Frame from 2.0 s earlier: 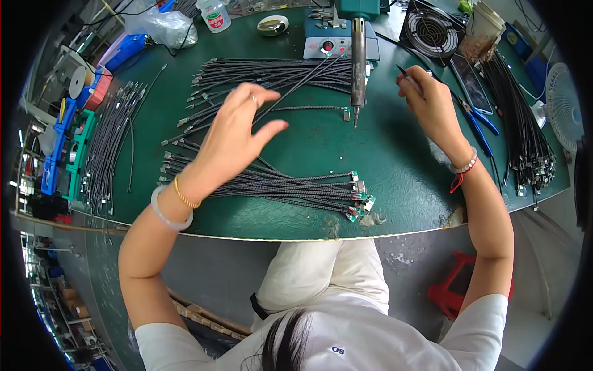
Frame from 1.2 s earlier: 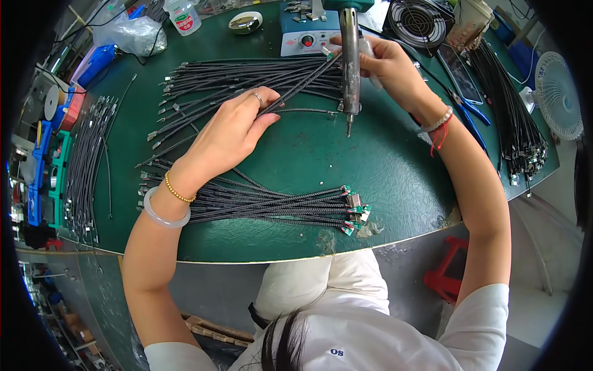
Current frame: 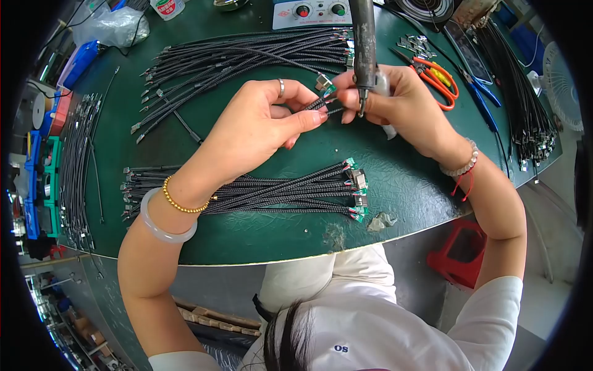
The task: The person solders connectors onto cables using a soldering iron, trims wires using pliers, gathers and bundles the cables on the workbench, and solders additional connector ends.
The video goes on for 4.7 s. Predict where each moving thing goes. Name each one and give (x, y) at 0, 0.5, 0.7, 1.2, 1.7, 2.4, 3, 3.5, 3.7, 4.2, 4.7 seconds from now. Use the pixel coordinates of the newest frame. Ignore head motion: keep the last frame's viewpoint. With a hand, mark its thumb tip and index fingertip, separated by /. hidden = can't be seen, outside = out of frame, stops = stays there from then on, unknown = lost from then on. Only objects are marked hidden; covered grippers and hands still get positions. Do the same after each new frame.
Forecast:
craft knife with white wrapped handle: (383, 93) (396, 100) stops
small bunch of black braided cables: (255, 140) (261, 140) (261, 137) (258, 138) (255, 145) (256, 149) stops
left hand: (322, 119)/(318, 116) (316, 123)/(313, 115) (312, 117)/(312, 110) (309, 110)/(306, 107) (314, 117)/(319, 105) (322, 127)/(320, 112) (318, 120)/(325, 110) (320, 116)/(320, 113) (316, 110)/(320, 112) stops
right hand: (351, 97)/(340, 93) (360, 97)/(354, 101) (360, 94)/(354, 94) (359, 105)/(358, 106) (353, 108)/(350, 109) (354, 97)/(350, 101) (355, 99)/(351, 102) (357, 92)/(351, 95) (351, 103)/(351, 106) stops

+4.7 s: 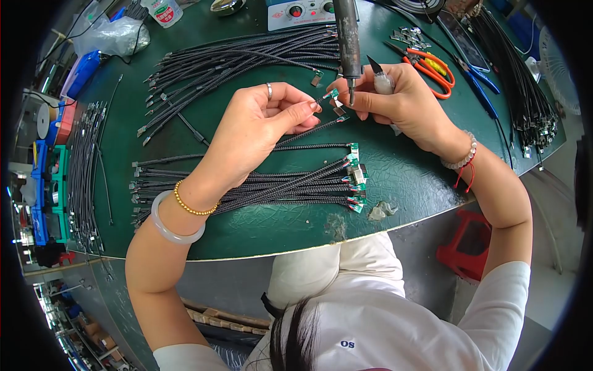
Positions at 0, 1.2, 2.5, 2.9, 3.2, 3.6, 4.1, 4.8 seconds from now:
craft knife with white wrapped handle: (384, 90) (397, 63) (381, 82) (383, 91) (380, 94) (378, 94) (383, 91) (385, 87)
small bunch of black braided cables: (255, 146) (250, 165) stops
handful of black braided cables: hidden (234, 70) (241, 108) (230, 112) (232, 117) (238, 130) (240, 128) (247, 134)
left hand: (311, 104)/(315, 106) (253, 63)/(249, 53) (301, 105)/(301, 92) (297, 102)/(295, 94) (306, 100)/(299, 104) (310, 97)/(311, 101) (313, 102)/(309, 99) (318, 114)/(316, 106)
right hand: (345, 94)/(345, 99) (365, 50)/(356, 44) (347, 90)/(341, 87) (360, 85)/(341, 77) (346, 98)/(337, 93) (343, 102)/(336, 101) (349, 95)/(338, 97) (351, 89)/(343, 88)

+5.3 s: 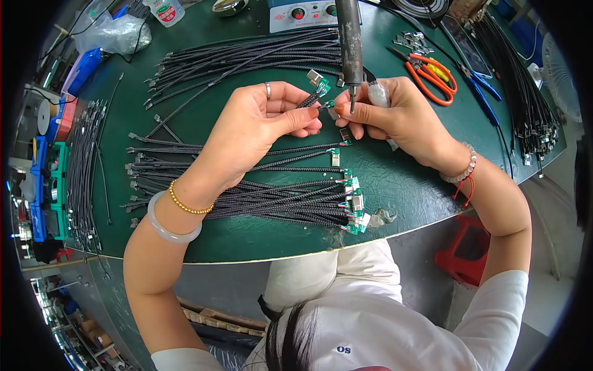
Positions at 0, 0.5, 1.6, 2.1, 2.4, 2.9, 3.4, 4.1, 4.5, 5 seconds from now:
craft knife with white wrapped handle: (379, 100) (379, 96) (381, 96) (381, 98) (382, 97) (373, 94) (364, 109) (373, 87) (372, 92) (370, 92)
left hand: (315, 111)/(314, 106) (324, 126)/(320, 114) (313, 109)/(310, 100) (308, 98)/(305, 93) unknown
right hand: (344, 108)/(338, 112) (344, 99)/(337, 101) (350, 98)/(338, 94) (346, 108)/(336, 100) (345, 108)/(337, 104) (363, 101)/(357, 96) (358, 115)/(357, 106) (356, 87)/(348, 91) (351, 95)/(342, 96) (348, 102)/(340, 99)

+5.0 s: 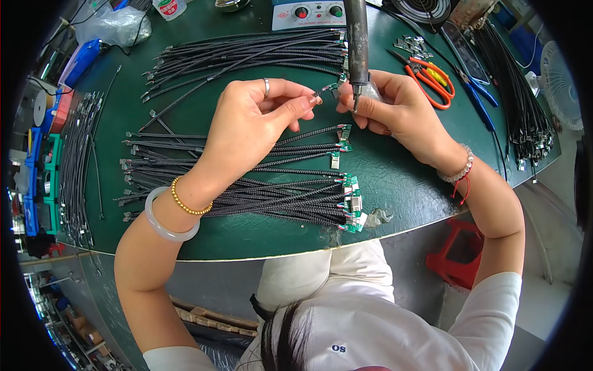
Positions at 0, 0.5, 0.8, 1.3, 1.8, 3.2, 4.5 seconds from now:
craft knife with white wrapped handle: (371, 94) (369, 97) (370, 96) (370, 98) (371, 94) (392, 83) (380, 99)
large bunch of black braided cables: (246, 50) (246, 50) (246, 50) (246, 50) (246, 50) (245, 75) (233, 111)
left hand: (312, 102)/(314, 98) (309, 107)/(312, 102) (309, 109)/(311, 102) (308, 112)/(310, 102) (313, 116)/(312, 114) (269, 79)/(267, 62) (295, 127)/(292, 106)
right hand: (349, 102)/(341, 99) (348, 104)/(342, 108) (347, 105)/(342, 109) (346, 110)/(343, 111) (348, 106)/(344, 109) (367, 61)/(354, 51) (346, 92)/(340, 91)

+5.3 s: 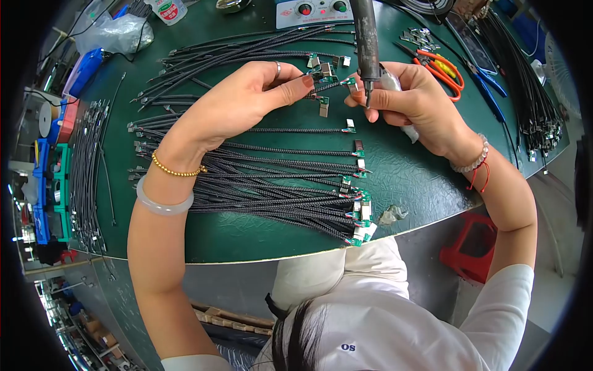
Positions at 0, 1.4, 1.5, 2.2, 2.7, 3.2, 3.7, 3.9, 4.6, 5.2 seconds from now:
large bunch of black braided cables: (236, 104) (243, 119) (241, 119) (241, 128) (245, 134) stops
left hand: (312, 95)/(309, 97) (318, 111)/(309, 92) (318, 105)/(312, 93) (325, 97)/(322, 95) (329, 112)/(321, 101) (324, 106)/(319, 101) (323, 119)/(313, 107) (324, 117)/(312, 105) (319, 99)/(309, 90) (320, 102)/(308, 94)
right hand: (365, 95)/(354, 89) (368, 96)/(352, 86) (365, 100)/(353, 93) (351, 110)/(347, 107) (357, 90)/(348, 82) (356, 101)/(352, 102) (355, 97)/(349, 98) (357, 97)/(350, 97) (354, 99)/(347, 85) (353, 101)/(350, 100)

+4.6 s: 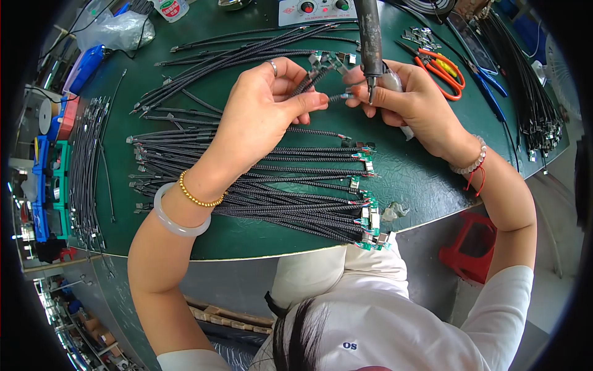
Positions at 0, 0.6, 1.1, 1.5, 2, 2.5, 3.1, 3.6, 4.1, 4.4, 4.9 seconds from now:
large bunch of black braided cables: (246, 127) (247, 129) (247, 132) (246, 132) (247, 131) (246, 128) (249, 129) (249, 129) (250, 132) (254, 137) (256, 142)
left hand: (321, 96)/(311, 87) (323, 99)/(311, 91) (323, 97)/(313, 89) (321, 93)/(312, 90) (325, 104)/(316, 97) (320, 91)/(321, 90) (326, 107)/(325, 97) (326, 100)/(328, 95) (327, 94)/(328, 92) (334, 109)/(327, 97) (329, 110)/(327, 101)
right hand: (357, 95)/(349, 82) (355, 98)/(353, 97) (356, 95)/(351, 96) (355, 92)/(349, 94) (359, 87)/(351, 88) (357, 89)/(349, 89) (357, 94)/(349, 87) (354, 101)/(349, 100) (354, 92)/(348, 95) (356, 90)/(348, 91) (355, 87)/(349, 86)

